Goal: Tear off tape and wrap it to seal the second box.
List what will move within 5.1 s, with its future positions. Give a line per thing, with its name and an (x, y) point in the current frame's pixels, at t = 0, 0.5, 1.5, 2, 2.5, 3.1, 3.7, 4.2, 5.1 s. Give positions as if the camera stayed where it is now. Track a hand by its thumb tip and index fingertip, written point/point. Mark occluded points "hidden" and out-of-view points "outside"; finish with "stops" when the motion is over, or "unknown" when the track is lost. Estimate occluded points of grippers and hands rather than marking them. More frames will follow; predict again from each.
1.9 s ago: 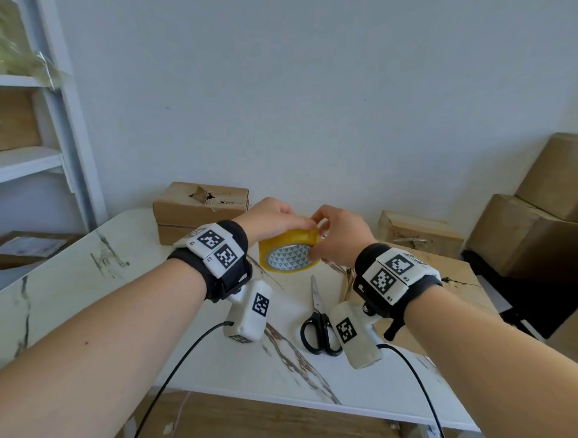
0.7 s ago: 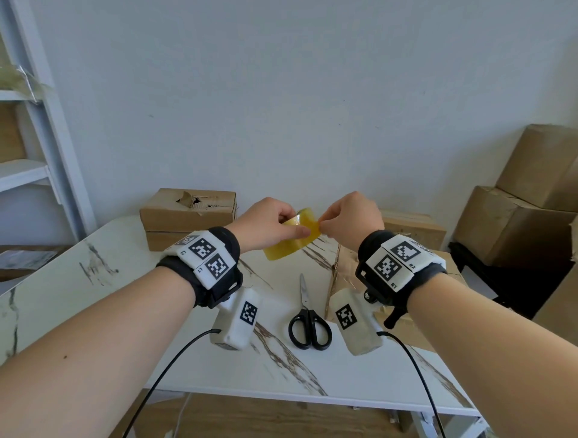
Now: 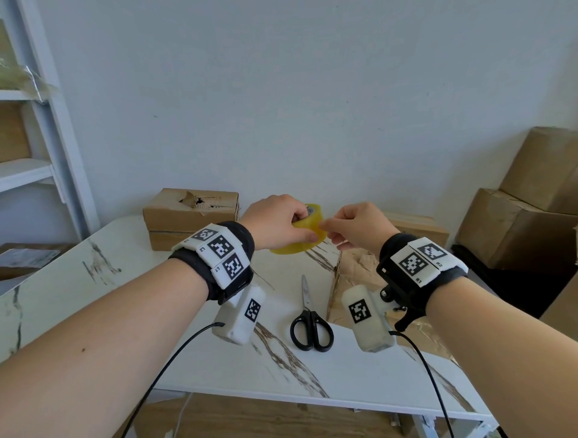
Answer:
yellow packing tape roll: (299, 230) (297, 229) (332, 236) (334, 243) (321, 248) (331, 255) (335, 247) (333, 262) (327, 273)
left hand: (321, 234)/(300, 230) (322, 225)/(299, 223) (330, 196)/(323, 211) (347, 208)/(322, 215) (343, 224)/(315, 229) (355, 234)/(319, 233) (356, 230)/(320, 223) (355, 244)/(318, 235) (353, 252)/(324, 249)
right hand: (322, 226)/(329, 233) (328, 225)/(338, 222) (380, 226)/(387, 227) (454, 255)/(465, 259) (486, 270)/(494, 275) (490, 280)/(490, 284) (490, 272)/(491, 277) (482, 284)/(481, 290) (467, 288)/(461, 279)

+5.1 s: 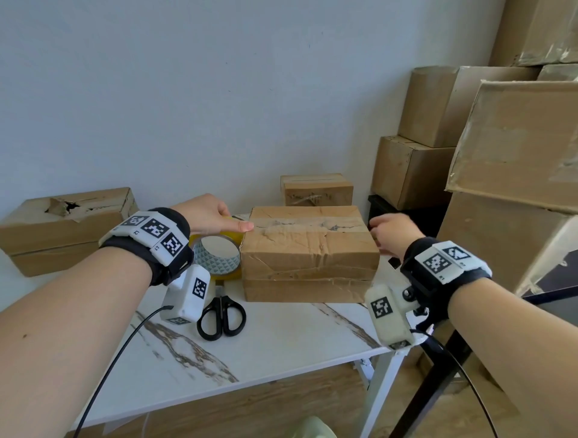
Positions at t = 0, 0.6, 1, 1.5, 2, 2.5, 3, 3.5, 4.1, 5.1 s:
yellow packing tape roll: (218, 255) (216, 256) (217, 256) (228, 255) (228, 255) (228, 255) (228, 255) (211, 250) (208, 245) (223, 132)
cardboard box with shipping label: (309, 253) (309, 253) (309, 253) (309, 253) (309, 253) (309, 253) (309, 253) (309, 253) (299, 258) (282, 228)
left hand: (254, 225)/(228, 229) (253, 222)/(236, 222) (266, 229)/(237, 220) (284, 226)/(288, 219) (297, 223)/(301, 218) (280, 220)/(280, 218) (282, 228)/(283, 220) (230, 213)/(231, 212) (218, 208)/(220, 228) (211, 91)/(213, 109)
right hand: (368, 234)/(365, 227) (344, 211)/(352, 224) (313, 227)/(346, 186) (322, 229)/(316, 218) (307, 229)/(305, 220) (315, 223)/(314, 215) (301, 230)/(301, 221) (266, 240)/(271, 200) (240, 265)/(233, 211) (253, 176)/(268, 144)

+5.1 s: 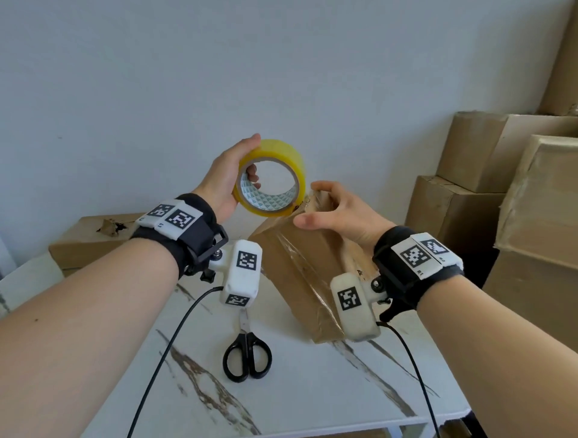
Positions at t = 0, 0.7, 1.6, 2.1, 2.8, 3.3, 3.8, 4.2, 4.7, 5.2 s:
yellow packing tape roll: (270, 179) (384, 184) (295, 242) (303, 255) (301, 257) (300, 215) (260, 228) (266, 245) (247, 279) (264, 284)
cardboard box with shipping label: (313, 266) (361, 281) (362, 276) (366, 277) (362, 279) (335, 268) (337, 268) (343, 269) (348, 275) (357, 284)
left hand: (261, 136)/(260, 153) (387, 135)/(372, 153) (315, 214)/(292, 215) (340, 203)/(303, 233) (324, 204)/(301, 220) (299, 174)/(298, 186) (293, 184)/(260, 197) (273, 198)/(264, 218) (282, 248)/(249, 254) (297, 255)/(272, 261)
right hand: (293, 221)/(308, 185) (367, 228)/(371, 201) (381, 235)/(377, 205) (388, 210)/(384, 207) (336, 231)/(359, 223) (349, 214)/(359, 221) (360, 214)/(379, 220) (369, 218)/(389, 224) (378, 233)/(394, 242) (390, 252)/(396, 262)

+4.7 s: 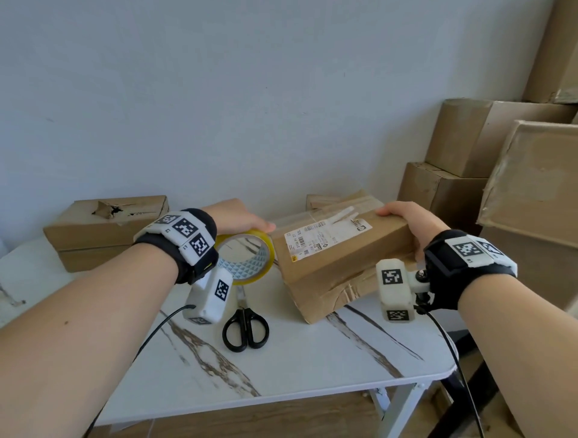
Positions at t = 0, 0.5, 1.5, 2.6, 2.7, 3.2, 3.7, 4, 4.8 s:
yellow packing tape roll: (245, 256) (260, 261) (274, 260) (265, 255) (261, 254) (249, 246) (192, 187) (194, 155) (324, 156)
cardboard box with shipping label: (340, 256) (350, 264) (352, 272) (336, 272) (331, 271) (312, 271) (260, 243) (250, 228) (337, 248)
left hand: (278, 227)/(246, 235) (293, 235)/(268, 241) (304, 238)/(281, 244) (275, 221)/(264, 233) (271, 219)/(261, 233) (254, 210)/(250, 228) (181, 148)/(177, 171) (186, 113)/(180, 133) (321, 110)/(315, 139)
right hand: (370, 211)/(385, 222) (381, 231)/(386, 241) (369, 239)/(392, 225) (316, 287)/(292, 223) (308, 287)/(286, 221) (272, 282)/(268, 218) (214, 220)/(231, 168) (210, 195)/(235, 147) (330, 196)/(330, 172)

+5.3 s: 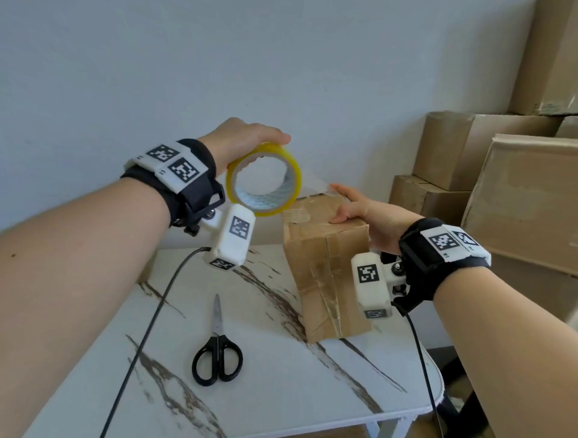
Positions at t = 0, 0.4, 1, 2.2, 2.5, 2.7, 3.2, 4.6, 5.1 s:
yellow packing tape roll: (264, 180) (265, 226) (274, 238) (249, 242) (273, 236) (246, 264) (237, 275) (234, 250) (199, 283)
cardboard box with shipping label: (328, 266) (342, 270) (341, 272) (304, 269) (309, 270) (314, 271) (320, 273) (291, 287) (290, 287)
left hand: (292, 137)/(275, 152) (291, 187)/(270, 200) (295, 198)/(279, 213) (270, 198)/(265, 215) (269, 197)/(277, 217) (272, 224)/(260, 243) (266, 246)/(245, 262) (272, 216)/(253, 230) (238, 258)/(207, 253)
right hand: (328, 222)/(322, 188) (353, 227)/(338, 197) (299, 227)/(320, 230) (321, 209)/(325, 215) (340, 215)/(343, 223) (343, 217)/(348, 225) (356, 227)/(357, 238) (279, 283)/(314, 222) (281, 285)/(300, 233)

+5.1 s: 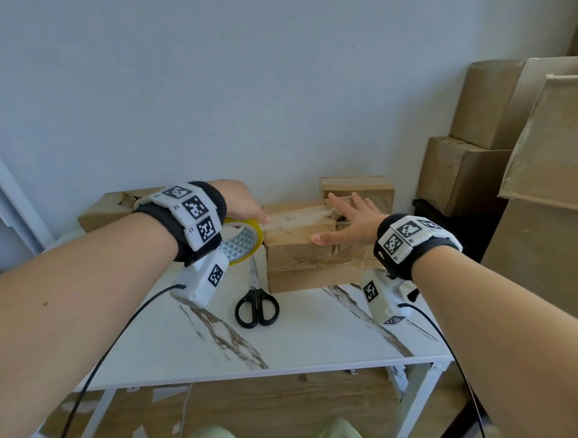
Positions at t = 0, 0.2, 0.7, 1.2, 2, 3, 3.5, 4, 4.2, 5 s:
yellow packing tape roll: (237, 240) (237, 245) (242, 251) (243, 252) (244, 252) (232, 248) (206, 180) (223, 160) (231, 153) (250, 195)
cardboard box with shipping label: (321, 246) (321, 246) (321, 246) (321, 246) (321, 246) (304, 248) (280, 231) (300, 220) (309, 218) (337, 224)
left hand: (271, 217)/(243, 214) (274, 221)/(238, 212) (283, 227)/(244, 221) (281, 226)/(245, 222) (281, 229)/(246, 229) (246, 224)/(240, 227) (206, 141)/(190, 159) (231, 116)/(212, 131) (246, 109)/(227, 121) (264, 153)/(254, 168)
right hand: (313, 242)/(329, 195) (312, 241)/(323, 201) (290, 236)/(291, 218) (358, 213)/(350, 211) (327, 215)/(315, 209) (265, 264)/(245, 211) (234, 207)/(245, 177) (271, 178)/(290, 158) (293, 174)/(311, 155) (343, 171)/(358, 169)

